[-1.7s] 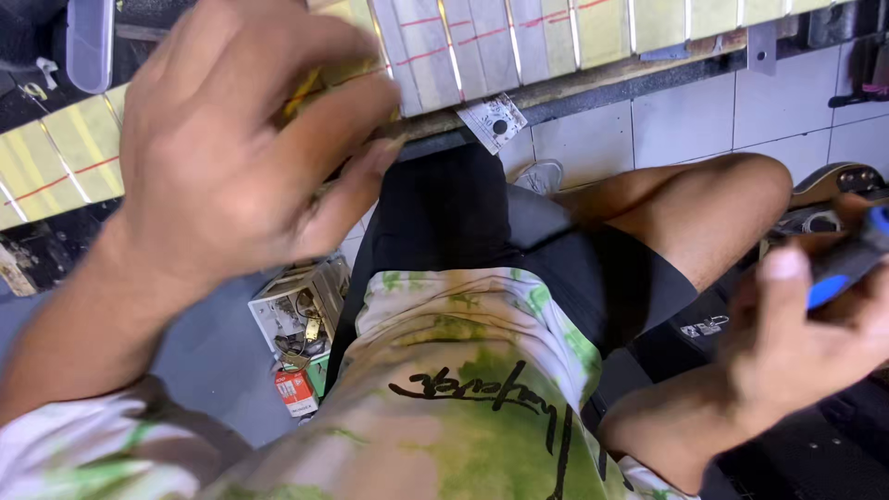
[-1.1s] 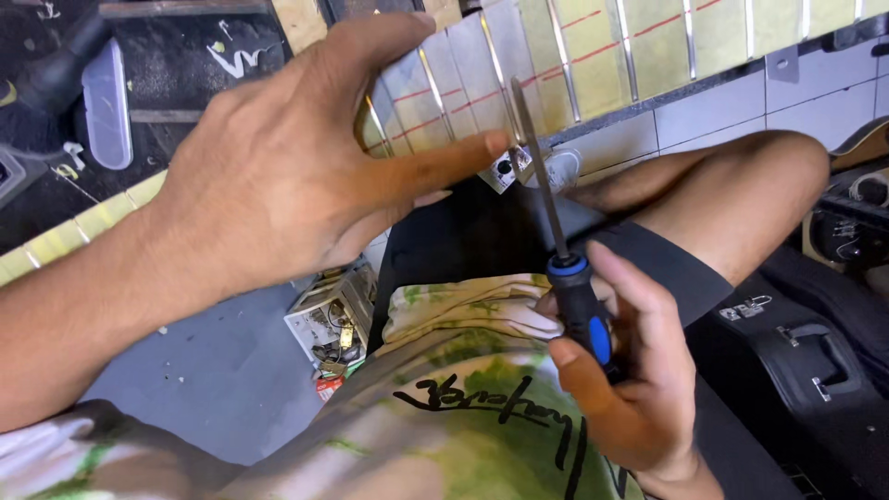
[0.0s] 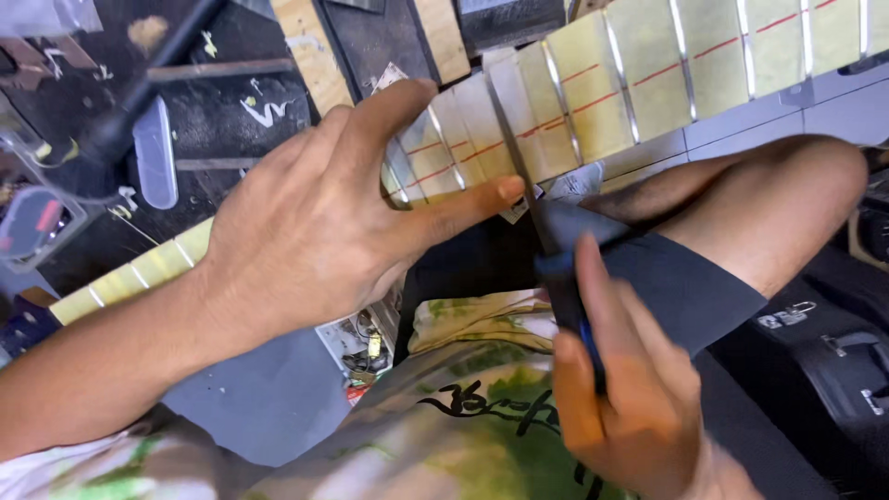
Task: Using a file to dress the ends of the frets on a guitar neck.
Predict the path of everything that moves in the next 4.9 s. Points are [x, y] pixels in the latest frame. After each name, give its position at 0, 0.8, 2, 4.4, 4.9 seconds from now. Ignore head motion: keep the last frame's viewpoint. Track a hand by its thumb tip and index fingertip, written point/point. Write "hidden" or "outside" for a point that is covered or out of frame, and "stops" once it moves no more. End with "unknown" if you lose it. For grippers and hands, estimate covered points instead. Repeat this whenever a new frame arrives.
metal file with black and blue handle: [546, 239] [566, 276] [540, 206] outside outside
left hand: [435, 182]/[514, 170] [430, 187]/[507, 173] [444, 214]/[486, 127] [438, 211]/[482, 126] [427, 184]/[469, 126]
right hand: [571, 343]/[593, 250] [592, 359]/[607, 283] [592, 290]/[576, 192] outside outside/[732, 492]

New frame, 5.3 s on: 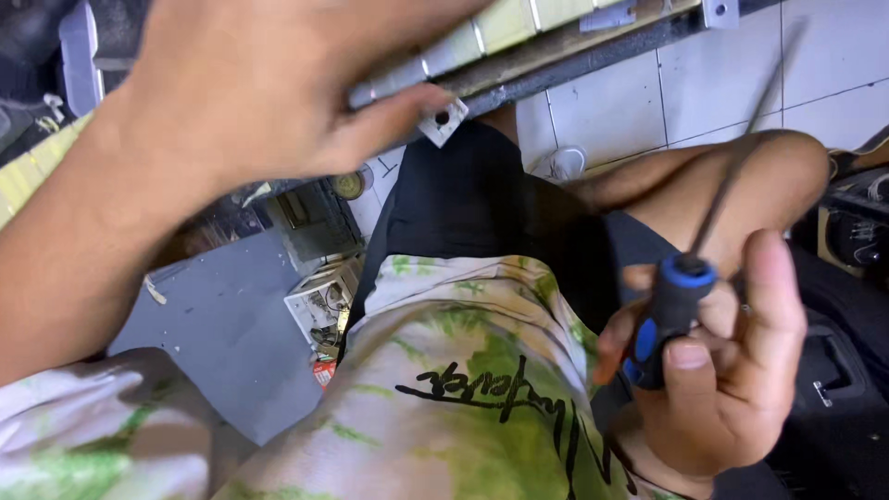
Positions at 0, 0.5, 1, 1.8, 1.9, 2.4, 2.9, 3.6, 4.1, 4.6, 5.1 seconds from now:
metal file with black and blue handle: [693, 254] [589, 206] [574, 201] [561, 200] [536, 114] [536, 84] [559, 186] [519, 78] [555, 194] [567, 187] [542, 136]
right hand: [686, 338]/[763, 250] [621, 287]/[639, 210] [620, 275]/[614, 203] [595, 270]/[588, 205] [579, 205]/[566, 128] [587, 188]/[578, 106] [605, 251]/[592, 174] [577, 194]/[555, 99] [598, 254]/[588, 195] [611, 256]/[599, 196] [591, 235]/[582, 158]

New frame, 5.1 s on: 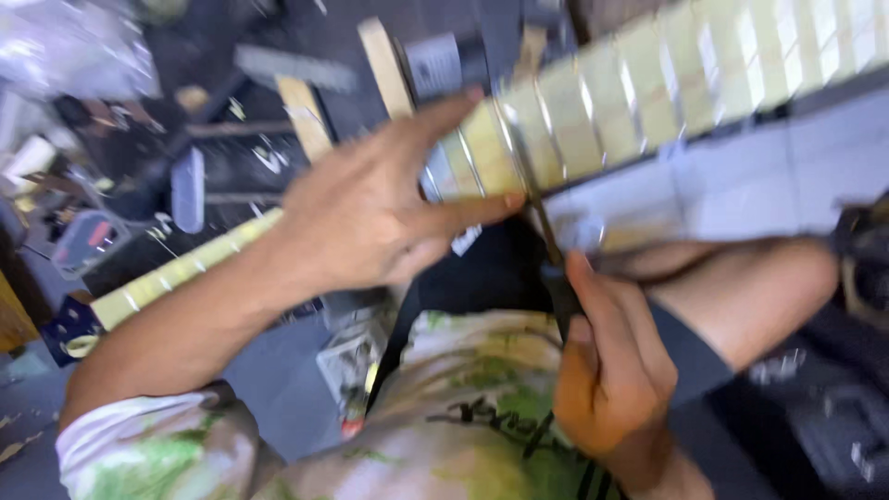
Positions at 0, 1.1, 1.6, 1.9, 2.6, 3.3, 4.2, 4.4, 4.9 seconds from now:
metal file with black and blue handle: [551, 250] [600, 252] [596, 251] [601, 250] [611, 257] [603, 201] [571, 214] [559, 214] [562, 218]
left hand: [480, 198]/[515, 180] [455, 204]/[535, 171] [459, 205]/[535, 172] [457, 202]/[534, 173] [454, 205]/[534, 173] [454, 217]/[527, 182] [454, 208]/[532, 170] [453, 213]/[535, 166] [458, 212]/[530, 174]
right hand: [596, 331]/[585, 268] [626, 317]/[627, 252] [610, 316]/[623, 253] [612, 318]/[628, 252] [614, 325]/[644, 260] [598, 231]/[610, 208] [576, 222]/[582, 218] [572, 239]/[566, 225] [570, 240]/[573, 236]

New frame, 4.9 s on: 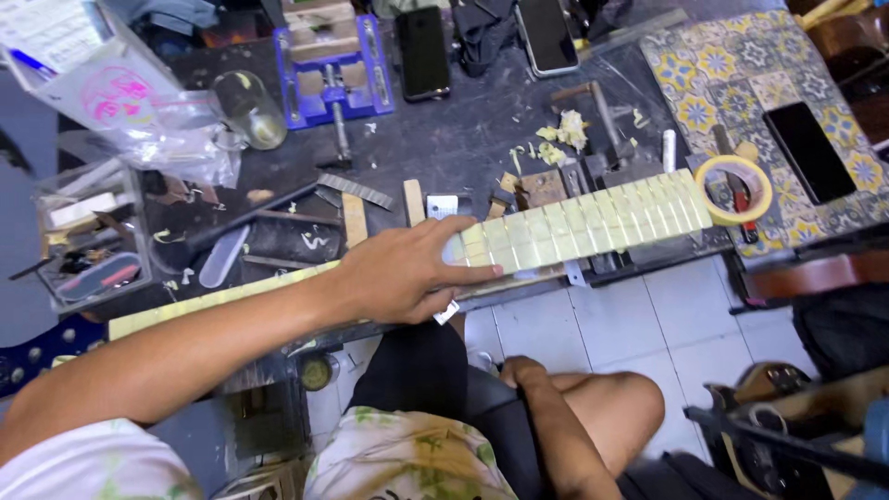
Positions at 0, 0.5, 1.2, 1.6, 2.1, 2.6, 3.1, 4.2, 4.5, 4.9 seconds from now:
metal file with black and blue handle: [500, 367] [518, 342] [526, 408] [478, 381] [462, 342] [472, 370] [465, 353] [464, 345] [455, 310] [453, 315]
left hand: [452, 295]/[499, 277] [453, 295]/[499, 281] [409, 313]/[442, 288] [411, 303]/[447, 297] [413, 297]/[448, 291] [404, 298]/[440, 276] [402, 304]/[442, 284] [408, 295]/[444, 283] [409, 298]/[447, 292] [404, 301]/[444, 281]
right hand: [506, 387]/[509, 386] [512, 365]/[516, 347] [521, 445]/[555, 397] [476, 435]/[497, 387] [466, 397]/[473, 356] [472, 414]/[488, 376] [468, 394]/[477, 354] [469, 390]/[484, 345] [464, 365]/[479, 319] [459, 376]/[467, 328]

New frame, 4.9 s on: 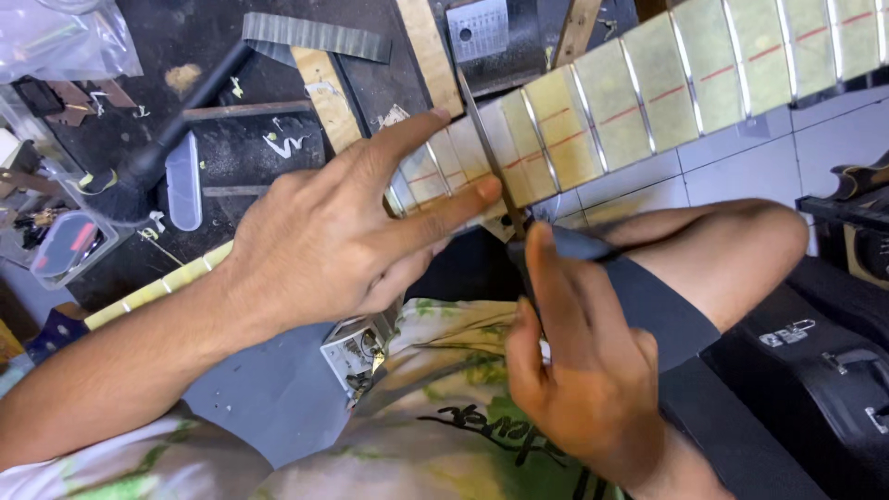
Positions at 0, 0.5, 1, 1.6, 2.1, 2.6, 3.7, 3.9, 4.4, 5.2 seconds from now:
metal file with black and blue handle: [517, 226] [534, 246] [528, 253] [556, 279] [514, 226] [512, 221] [555, 317] [526, 246] [503, 212] [712, 265]
left hand: [432, 221]/[494, 185] [439, 226]/[501, 209] [440, 222]/[500, 203] [422, 212]/[494, 208] [433, 218]/[495, 200] [433, 217]/[493, 193] [431, 229]/[485, 187] [429, 235]/[484, 182] [436, 235]/[479, 172] [419, 235]/[471, 163]
right hand: [537, 317]/[542, 249] [549, 324]/[567, 247] [544, 336]/[564, 269] [563, 343]/[585, 281] [533, 314]/[538, 262] [529, 317]/[537, 252] [564, 375]/[550, 331] [543, 337]/[524, 259] [534, 320]/[500, 228] [659, 264]/[699, 245]

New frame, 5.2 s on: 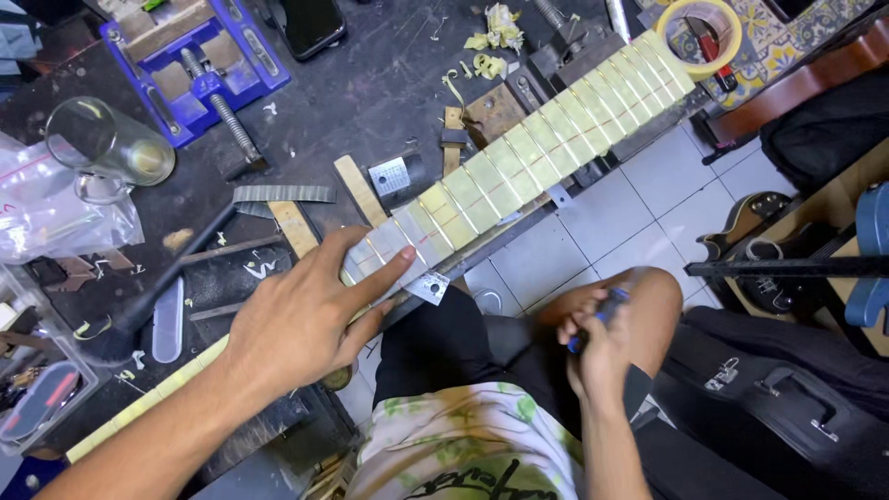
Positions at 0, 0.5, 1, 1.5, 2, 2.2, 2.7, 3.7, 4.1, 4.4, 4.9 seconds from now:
metal file with black and blue handle: [608, 306] [463, 279] [472, 280] [480, 272] hidden hidden hidden [546, 311] [539, 290] hidden hidden
left hand: [380, 309]/[407, 250] [382, 307]/[406, 251] [386, 308]/[403, 248] [374, 300]/[346, 204] [356, 347]/[330, 276] [347, 360]/[325, 284] [360, 330]/[340, 235] [400, 324]/[376, 251] [394, 310]/[369, 248] [383, 307]/[356, 249] [396, 316]/[358, 247]
right hand: [573, 315]/[594, 294] [464, 307]/[457, 290] [465, 300]/[465, 294] [472, 278]/[478, 280] [493, 273]/[492, 273] [498, 257]/[497, 259] [476, 264]/[480, 263] [549, 333]/[556, 311] [539, 312]/[553, 299] [515, 281]/[530, 260] [516, 281]/[526, 261]

